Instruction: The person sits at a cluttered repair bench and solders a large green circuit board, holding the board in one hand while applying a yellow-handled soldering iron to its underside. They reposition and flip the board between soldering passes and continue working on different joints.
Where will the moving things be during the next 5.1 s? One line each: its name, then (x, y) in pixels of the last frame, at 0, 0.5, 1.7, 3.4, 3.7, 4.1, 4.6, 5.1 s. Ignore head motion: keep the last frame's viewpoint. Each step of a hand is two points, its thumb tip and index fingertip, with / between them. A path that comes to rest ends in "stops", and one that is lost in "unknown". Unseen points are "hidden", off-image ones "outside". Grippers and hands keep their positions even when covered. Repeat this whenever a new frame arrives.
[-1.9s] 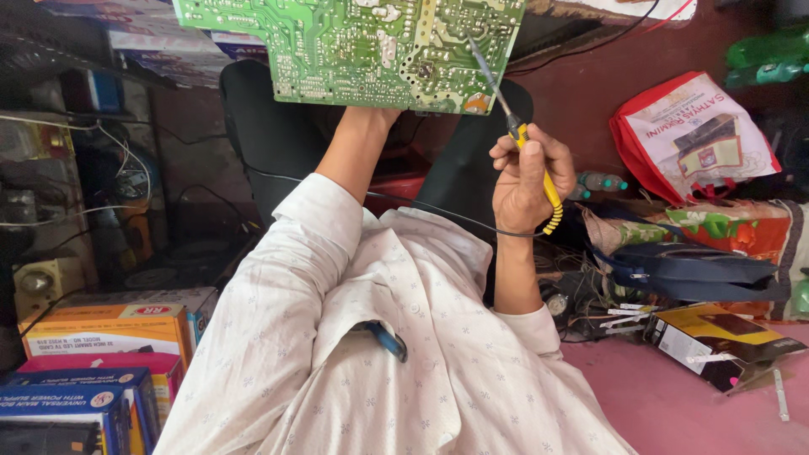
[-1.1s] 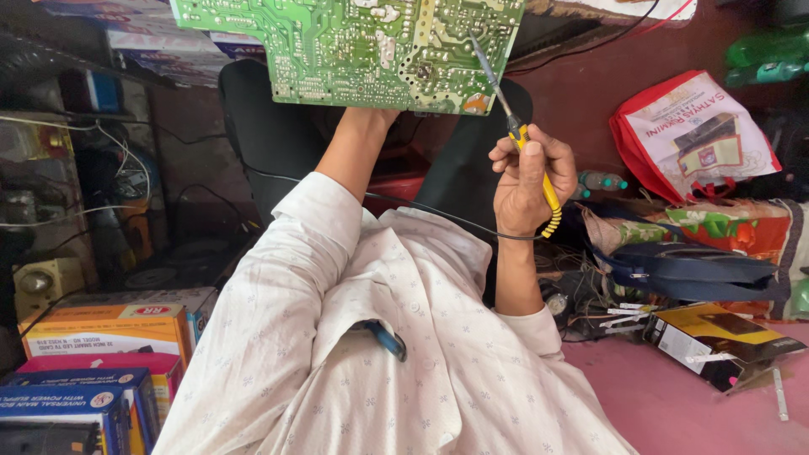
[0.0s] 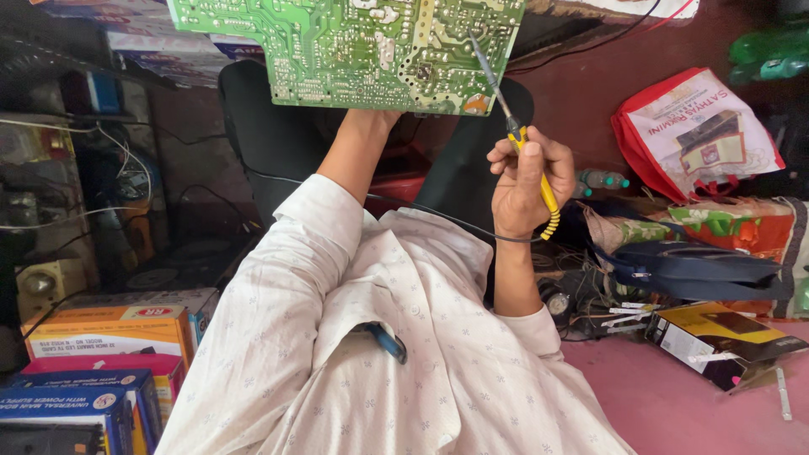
large green circuit board: (372, 45) (345, 34) outside (209, 35) (192, 42) (263, 31) (308, 31) (332, 41)
yellow-handled soldering iron: (517, 135) (587, 101) outside hidden (614, 266) (617, 287) (597, 296) (534, 151)
left hand: (379, 33)/(406, 25) (377, 39)/(412, 32) (489, 38)/(521, 33) (184, 7)/(216, 5) (177, 15)/(220, 15) (257, 35)/(297, 29) (353, 51)/(387, 50) (372, 58)/(405, 58)
right hand: (535, 148)/(533, 134) (612, 101)/(589, 91) outside unknown

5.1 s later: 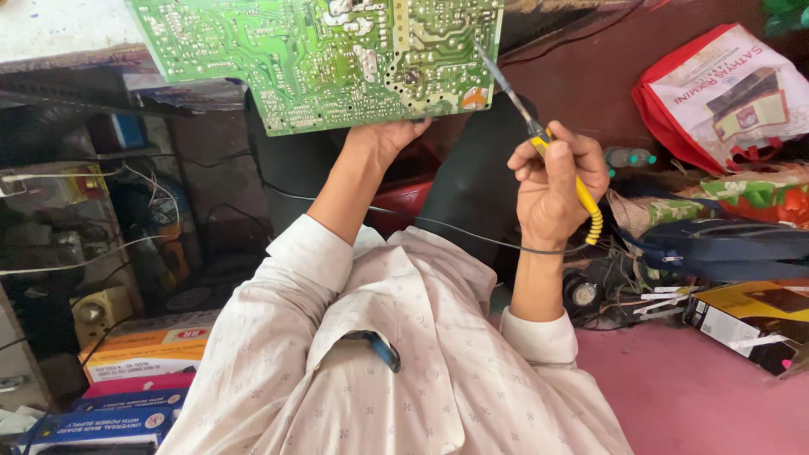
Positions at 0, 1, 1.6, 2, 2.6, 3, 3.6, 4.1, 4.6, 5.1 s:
yellow-handled soldering iron: (542, 143) (526, 125) (526, 126) (518, 132) (577, 73) (527, 121) (522, 122) (509, 133) (574, 70) (527, 122)
right hand: (561, 148)/(556, 131) (549, 127)/(538, 117) (552, 126)/(536, 118) (536, 136)/(533, 122) (609, 72)/(588, 68) (552, 118)/(538, 115) (547, 119)/(530, 119) (524, 144)/(525, 128) (600, 69)/(580, 72) (554, 117)/(541, 119)

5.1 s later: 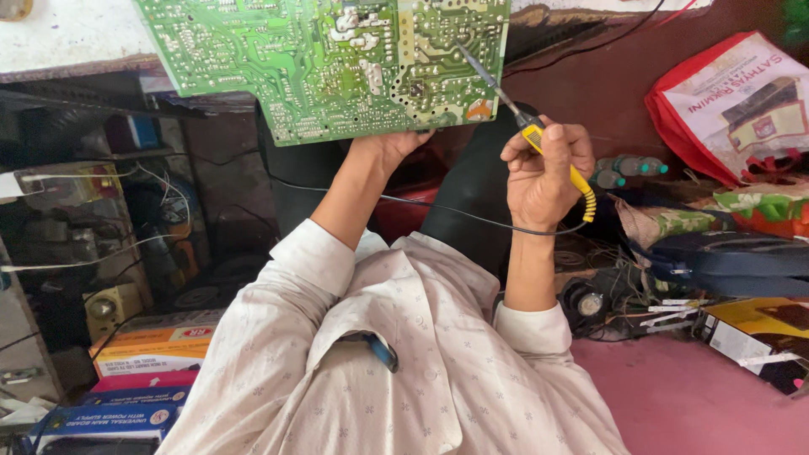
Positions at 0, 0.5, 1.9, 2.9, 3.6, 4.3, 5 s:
large green circuit board: (335, 61) (336, 62) (338, 61) (340, 57) outside outside (389, 62)
yellow-handled soldering iron: (533, 133) (530, 134) (521, 143) (528, 137) (562, 110) (556, 115) (554, 135)
left hand: (376, 70)/(416, 67) (378, 70)/(418, 67) (377, 66)/(416, 64) (379, 63)/(420, 62) (444, 9)/(473, 8) (442, 13)/(473, 15) (405, 54)/(438, 49)
right hand: (561, 128)/(548, 130) (559, 131)/(542, 134) (544, 145)/(536, 148) (557, 132)/(542, 142) (579, 102)/(569, 115) (574, 105)/(566, 119) (581, 134)/(564, 143)

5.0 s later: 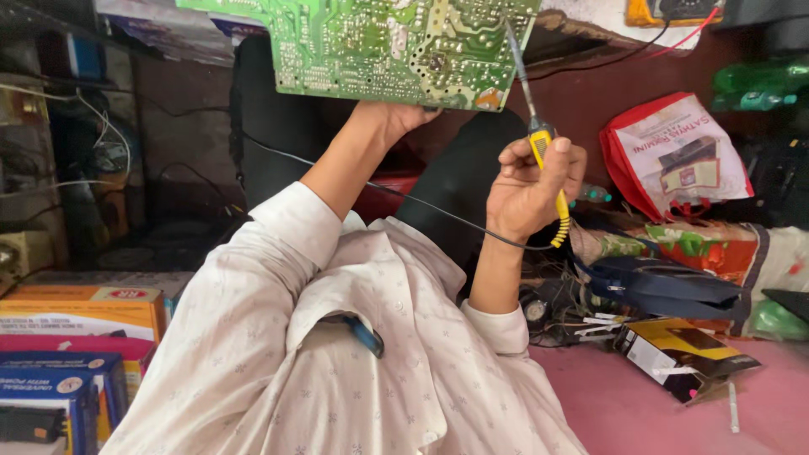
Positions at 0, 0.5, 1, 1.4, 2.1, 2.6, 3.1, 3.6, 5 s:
large green circuit board: (386, 43) (386, 42) (386, 42) (406, 39) outside outside (431, 17) (372, 45) (373, 41)
yellow-handled soldering iron: (541, 142) (532, 136) (532, 136) (560, 137) outside outside (548, 55) (548, 152) (538, 142)
left hand: (403, 39)/(436, 41) (401, 41)/(436, 45) (402, 41)/(438, 43) (414, 35)/(451, 32) (485, 41)/(513, 52) (481, 58)/(509, 59) (455, 44)/(488, 38) (396, 56)/(430, 57) (400, 52)/(433, 56)
right hand: (567, 144)/(549, 151) (561, 137)/(541, 144) (558, 137)/(540, 145) (591, 133)/(579, 137) outside outside (572, 44)/(552, 51) (575, 153)/(557, 158) (565, 139)/(549, 149)

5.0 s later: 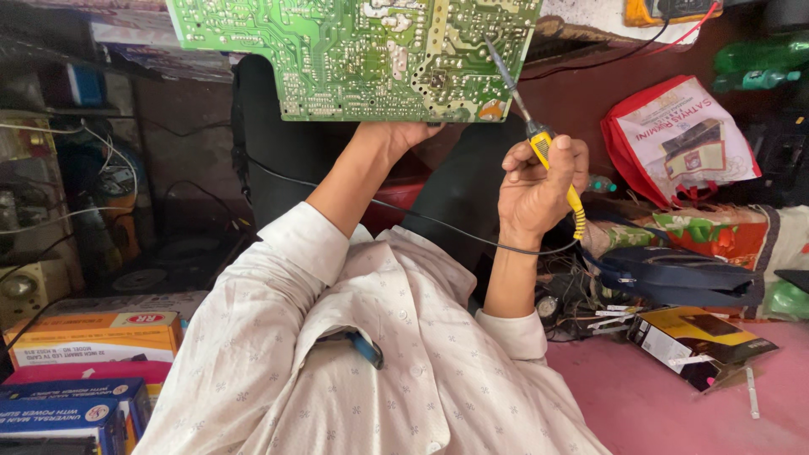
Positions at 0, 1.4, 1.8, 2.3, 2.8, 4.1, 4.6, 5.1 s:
large green circuit board: (369, 51) (371, 46) (366, 47) (317, 28) (310, 27) (376, 73) stops
yellow-handled soldering iron: (541, 144) (531, 147) (528, 149) (616, 96) (615, 80) (543, 194) (533, 195) (516, 198)
left hand: (397, 60)/(430, 61) (395, 57)/(430, 56) (393, 56)/(426, 56) (369, 51)/(412, 49) (364, 51)/(412, 46) (384, 46)/(414, 45) stops
right hand: (569, 140)/(553, 150) (557, 148)/(541, 151) (554, 150)/(540, 156) (640, 93)/(623, 109) (636, 77)/(625, 94) (558, 199)/(558, 194) (541, 203)/(545, 194) (516, 202)/(526, 199)

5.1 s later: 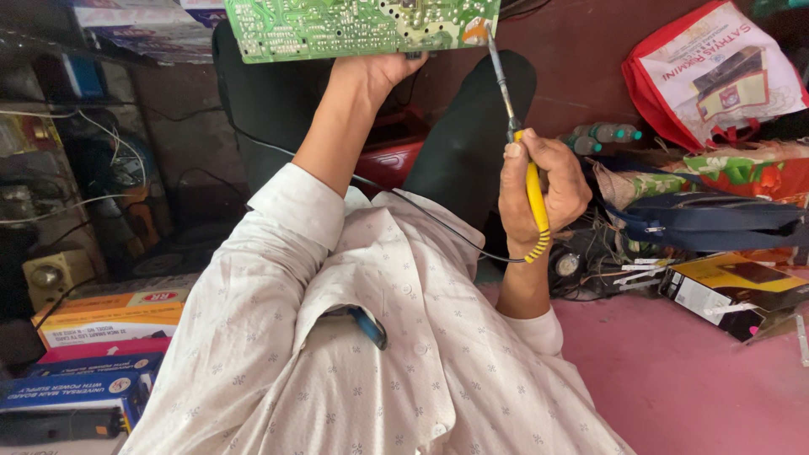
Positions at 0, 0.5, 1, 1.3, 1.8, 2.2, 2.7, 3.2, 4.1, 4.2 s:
yellow-handled soldering iron: (518, 138) (516, 133) (516, 132) (515, 132) (533, 132) (536, 124) (538, 124) (543, 128) (522, 137) (523, 138)
right hand: (518, 143)/(529, 137) (515, 140)/(525, 131) (515, 140)/(527, 130) (513, 143)/(526, 133) (552, 137)/(545, 128) (560, 122)/(540, 126) (559, 116)/(537, 131) (564, 118)/(546, 135) (522, 144)/(535, 136) (522, 145)/(535, 136)

